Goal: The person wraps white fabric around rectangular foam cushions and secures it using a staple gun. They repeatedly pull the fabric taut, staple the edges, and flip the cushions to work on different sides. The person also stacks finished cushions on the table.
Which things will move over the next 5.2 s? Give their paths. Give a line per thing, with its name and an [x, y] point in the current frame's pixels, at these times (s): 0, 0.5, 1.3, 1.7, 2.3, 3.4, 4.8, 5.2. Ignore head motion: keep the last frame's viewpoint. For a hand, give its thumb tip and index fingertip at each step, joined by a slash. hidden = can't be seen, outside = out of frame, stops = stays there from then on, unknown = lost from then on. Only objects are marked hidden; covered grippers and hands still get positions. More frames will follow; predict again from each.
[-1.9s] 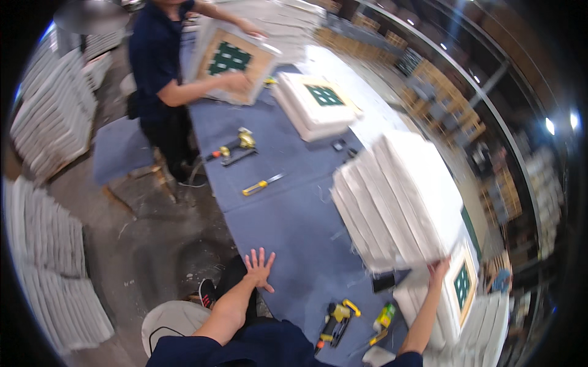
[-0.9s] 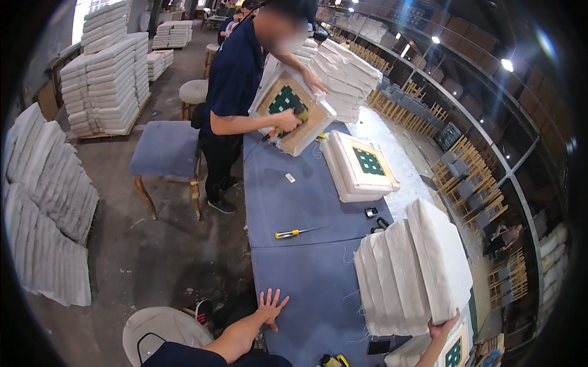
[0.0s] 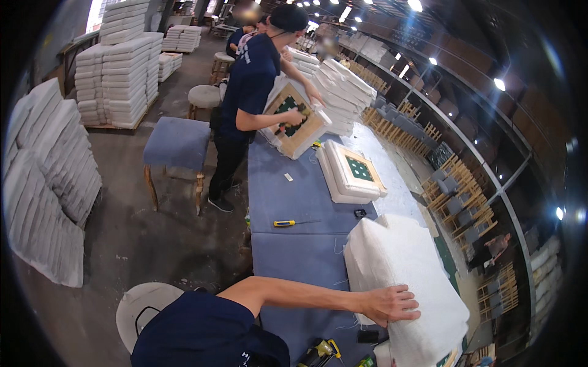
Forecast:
white fabric-covered seat cushion: [418, 289] [322, 284] [325, 262] [328, 259] [329, 265] [332, 257] [339, 252] [335, 252]
left hand: [386, 325]/[414, 314] [309, 307]/[325, 269] [287, 280]/[278, 235] [370, 273]/[379, 256] [379, 270]/[379, 263] [383, 278]/[379, 273] [373, 280]/[376, 270] [370, 286]/[376, 275]
right hand: [427, 363]/[424, 348] [408, 290]/[400, 284] [389, 260]/[381, 261] [391, 258]/[383, 258] [395, 273]/[397, 271] [373, 280]/[373, 274] [371, 278]/[368, 284] [363, 278]/[363, 279]

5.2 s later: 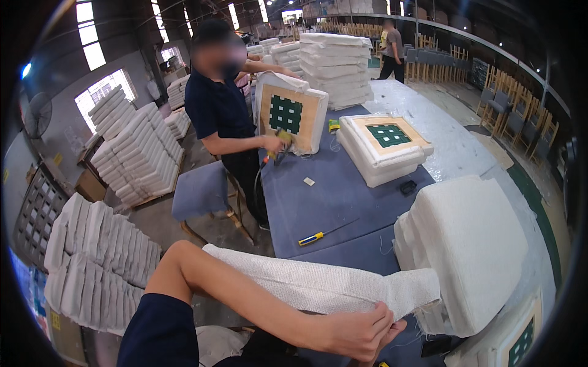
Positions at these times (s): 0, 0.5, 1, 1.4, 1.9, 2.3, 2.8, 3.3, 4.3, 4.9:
white fabric-covered seat cushion: [323, 289] [328, 289] [329, 290] [330, 292] [329, 290] [324, 297] [376, 308] [381, 324] [338, 324] [330, 320]
left hand: [370, 337]/[382, 319] [370, 339]/[383, 319] [370, 343]/[383, 321] [370, 345]/[383, 323] [373, 346]/[385, 324] [371, 339]/[389, 322] [374, 330]/[386, 302] [386, 325]/[404, 306] [371, 329]/[412, 305] [362, 336]/[400, 318]
right hand: [382, 310]/[384, 310] [379, 317]/[379, 311] [377, 314]/[379, 309] [382, 313]/[384, 308] [388, 310]/[383, 311] [383, 321]/[383, 318] [344, 313]/[334, 319] [367, 317]/[355, 322] outside outside/[351, 359]

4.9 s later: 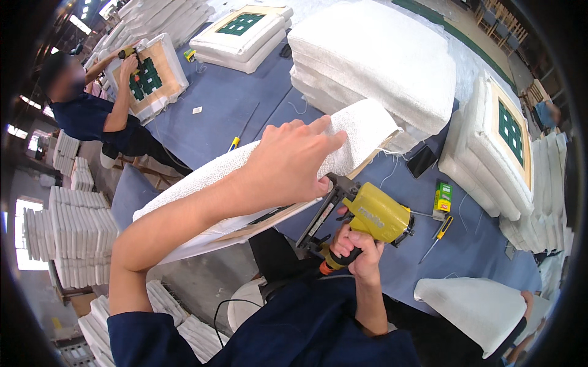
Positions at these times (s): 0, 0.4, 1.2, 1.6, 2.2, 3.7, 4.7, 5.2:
white fabric-covered seat cushion: [276, 183] [274, 188] [243, 201] [224, 275] [287, 189] [244, 207] [230, 215] [250, 191]
yellow pneumatic staple gun: [363, 218] [365, 218] [378, 255] stops
left hand: [322, 177]/[346, 133] [316, 178]/[339, 126] [307, 207]/[323, 160] [299, 292]/[334, 274] [302, 241]/[297, 224] [220, 215]/[213, 214] [238, 222]/[227, 220] [231, 205]/[223, 201]
right hand: [351, 234]/[340, 212] [354, 234]/[353, 219] [340, 195]/[339, 190] [361, 161]/[355, 155] [292, 202]/[296, 183] [233, 222]/[234, 197] [219, 200]/[242, 227] [236, 182]/[247, 192]

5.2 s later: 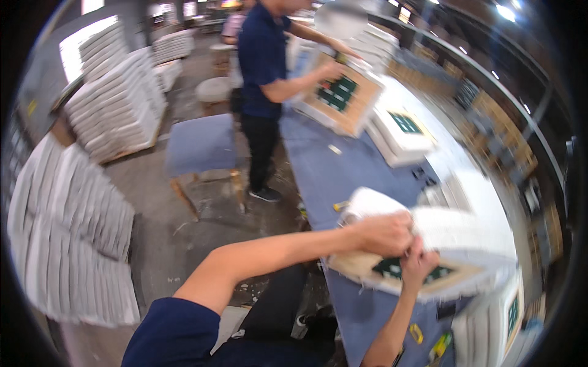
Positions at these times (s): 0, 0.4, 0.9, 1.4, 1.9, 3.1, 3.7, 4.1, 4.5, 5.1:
white fabric-covered seat cushion: [423, 250] [432, 253] [435, 253] [433, 258] [423, 263] [435, 264] [440, 265] [436, 261] [438, 265] [432, 268]
left hand: [395, 249]/[394, 241] [401, 240]/[419, 235] [409, 244]/[421, 243] [412, 261]/[421, 258] [410, 273]/[415, 269] [417, 259]/[438, 247] [408, 249]/[430, 238] [420, 246]/[440, 234] [424, 241]/[441, 228] [426, 243]/[442, 233]
right hand: [416, 237]/[406, 250] [415, 243]/[407, 261] [427, 246]/[411, 269] [434, 260]/[416, 280] [430, 258]/[411, 276] [416, 257]/[405, 264] [414, 251]/[398, 265] [416, 244]/[403, 257] [401, 329]/[409, 324] [389, 354]/[400, 352]

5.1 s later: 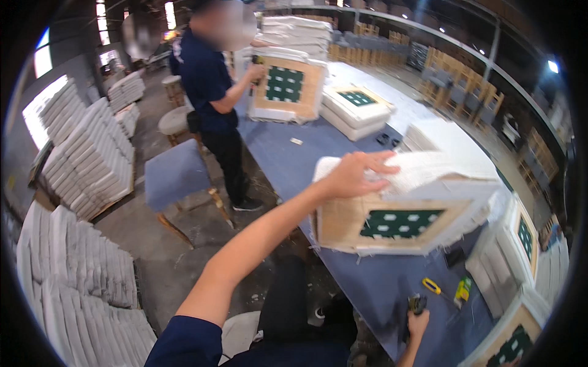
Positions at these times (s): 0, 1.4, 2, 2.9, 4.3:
white fabric-covered seat cushion: [402, 206] [387, 209] [405, 194] [405, 190] [398, 166]
yellow pneumatic staple gun: [415, 312] [394, 242] [406, 298] [444, 295] [444, 295]
left hand: [386, 185]/[399, 170] [381, 196]/[394, 179] [393, 193]/[404, 156] [510, 193]/[503, 157] [468, 178]/[460, 128]
right hand: [410, 313]/[420, 308] [392, 251]/[404, 242] [397, 311]/[414, 299] [483, 169]/[482, 160] [470, 218]/[465, 213]

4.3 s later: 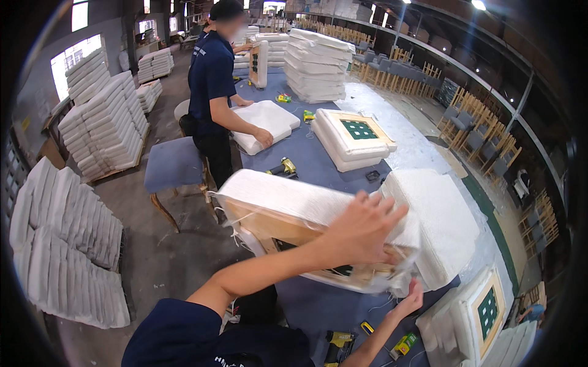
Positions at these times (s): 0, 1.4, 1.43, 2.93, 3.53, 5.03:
white fabric-covered seat cushion: [317, 229] [336, 239] [336, 238] [333, 241] [336, 237] [333, 223]
left hand: [394, 259]/[404, 207] [257, 223]/[259, 213] [256, 219]/[258, 208] [407, 268]/[407, 262] [410, 265]/[414, 258] [410, 251]/[410, 247]
right hand: [421, 284]/[421, 276] [419, 265]/[419, 250] [417, 264]/[417, 250] [407, 284]/[406, 274] [427, 260]/[431, 243] [414, 264]/[418, 255]

